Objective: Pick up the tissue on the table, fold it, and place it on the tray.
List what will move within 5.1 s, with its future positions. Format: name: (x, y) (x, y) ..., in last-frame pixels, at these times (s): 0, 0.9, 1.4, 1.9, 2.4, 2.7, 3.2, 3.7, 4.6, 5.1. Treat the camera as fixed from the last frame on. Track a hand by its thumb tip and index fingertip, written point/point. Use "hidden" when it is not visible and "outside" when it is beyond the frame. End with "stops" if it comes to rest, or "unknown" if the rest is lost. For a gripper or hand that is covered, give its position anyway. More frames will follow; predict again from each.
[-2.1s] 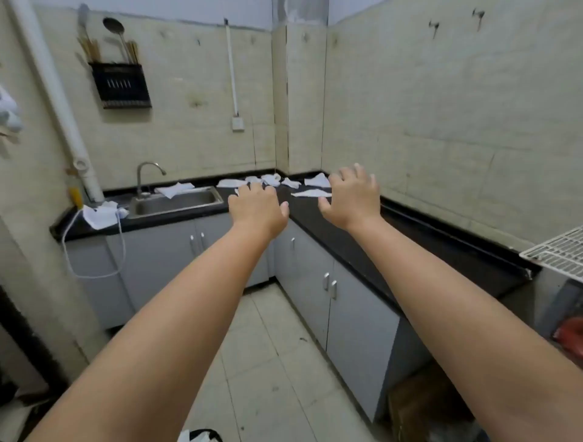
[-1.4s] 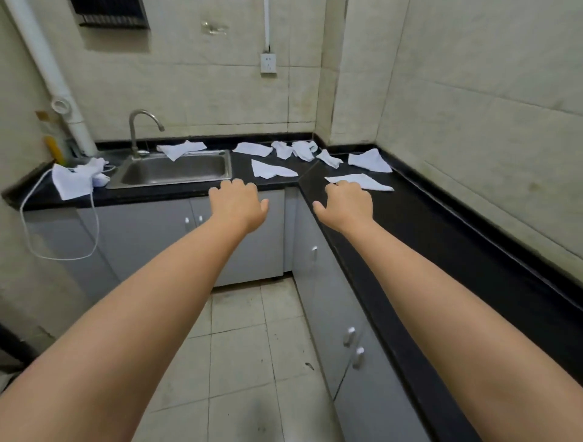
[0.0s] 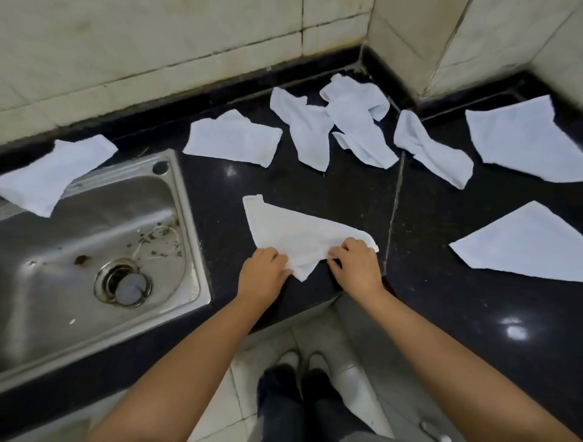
white tissue: (301, 234) (387, 230) outside outside outside outside outside outside outside outside
left hand: (288, 274)/(281, 267) (377, 156)/(377, 161) outside (573, 416)/(562, 416) outside outside outside outside (519, 329)/(512, 303) outside/(582, 437)
right hand: (334, 276)/(335, 269) (502, 233)/(489, 236) outside outside outside outside outside outside (531, 409)/(560, 411) outside

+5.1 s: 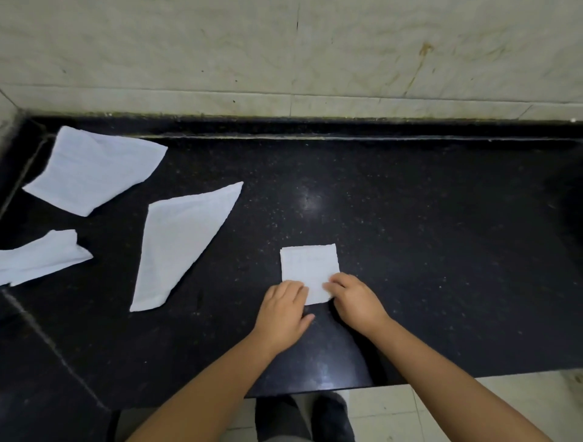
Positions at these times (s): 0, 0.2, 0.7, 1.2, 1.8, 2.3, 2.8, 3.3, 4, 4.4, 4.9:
white tissue: (310, 271) (336, 277) outside outside outside outside outside hidden hidden hidden hidden
left hand: (314, 325)/(307, 301) (314, 298)/(315, 290) outside outside outside outside outside outside outside (122, 324)/(94, 320) (135, 294)/(132, 294)
right hand: (337, 300)/(330, 304) (353, 287)/(341, 275) outside outside outside outside outside outside (312, 319)/(270, 254) (196, 247)/(189, 215) (161, 229)/(163, 220)

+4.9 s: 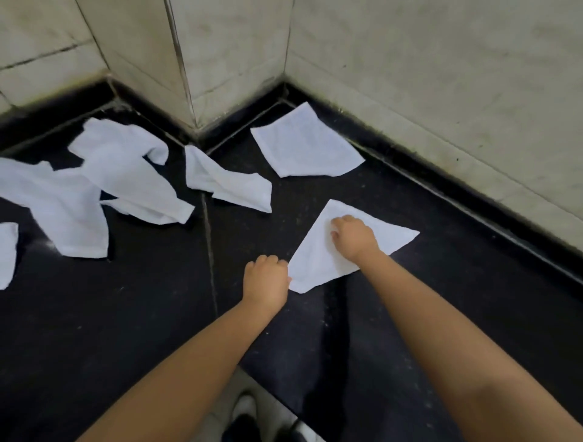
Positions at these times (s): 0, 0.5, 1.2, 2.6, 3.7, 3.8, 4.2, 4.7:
white tissue: (335, 248) (339, 243) (438, 308) (456, 301) (408, 334) (396, 328) (374, 316) (374, 320)
left hand: (289, 268)/(281, 264) (287, 241)/(288, 239) (371, 297)/(368, 300) (386, 288)/(374, 286) (382, 316)/(361, 277) (358, 301)/(343, 269) (279, 302)/(277, 280) (342, 374)/(348, 348)
right hand: (335, 228)/(336, 220) (360, 207)/(356, 210) (494, 377)/(489, 377) (533, 362)/(517, 355) (463, 360)/(466, 363) (434, 335)/(433, 334) (342, 354)/(339, 341) (382, 380)/(378, 362)

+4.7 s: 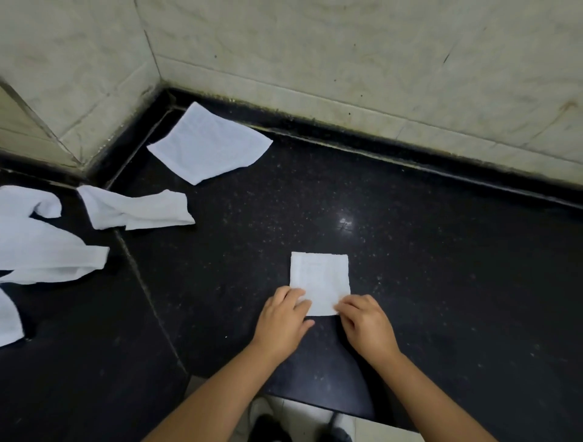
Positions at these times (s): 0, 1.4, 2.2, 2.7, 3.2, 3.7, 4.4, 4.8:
white tissue: (320, 283) outside outside outside outside hidden hidden hidden
left hand: (308, 341)/(305, 317) outside outside outside outside outside unknown
right hand: (343, 330)/(334, 317) outside outside outside outside outside unknown

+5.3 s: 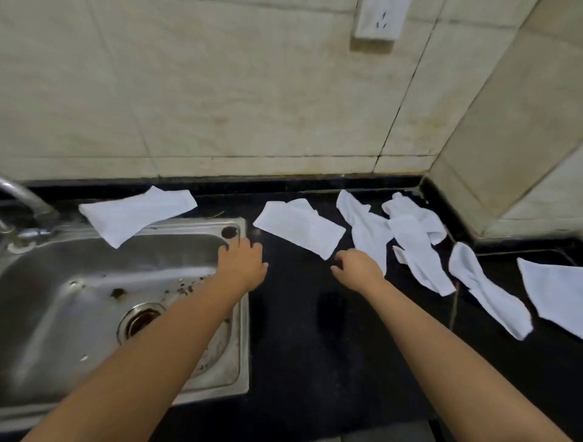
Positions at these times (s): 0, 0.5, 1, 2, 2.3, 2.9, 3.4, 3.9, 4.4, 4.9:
white tissue: (300, 226) (300, 220) (334, 242) outside outside outside outside outside outside outside
left hand: (267, 258)/(254, 246) (284, 248)/(279, 231) (301, 249)/(295, 256) outside outside outside outside outside outside outside
right hand: (333, 264)/(339, 261) (323, 253)/(327, 261) (382, 263)/(376, 265) outside outside outside outside outside outside outside

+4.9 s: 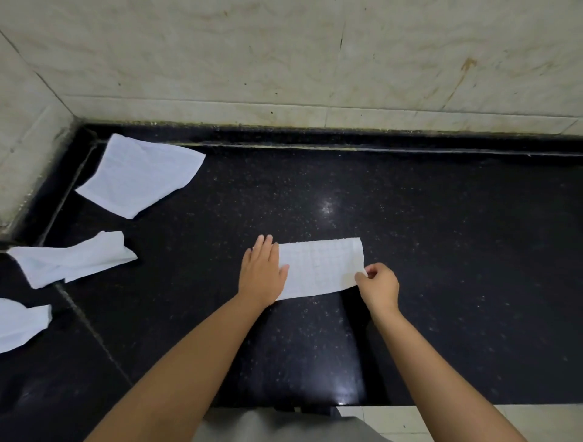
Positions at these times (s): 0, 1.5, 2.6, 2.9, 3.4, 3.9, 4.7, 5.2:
white tissue: (314, 267) (274, 271) outside outside outside outside outside outside
left hand: (286, 261)/(274, 239) (270, 309)/(270, 302) outside outside outside outside outside outside
right hand: (361, 275)/(361, 275) (323, 318)/(303, 297) outside outside outside outside outside outside

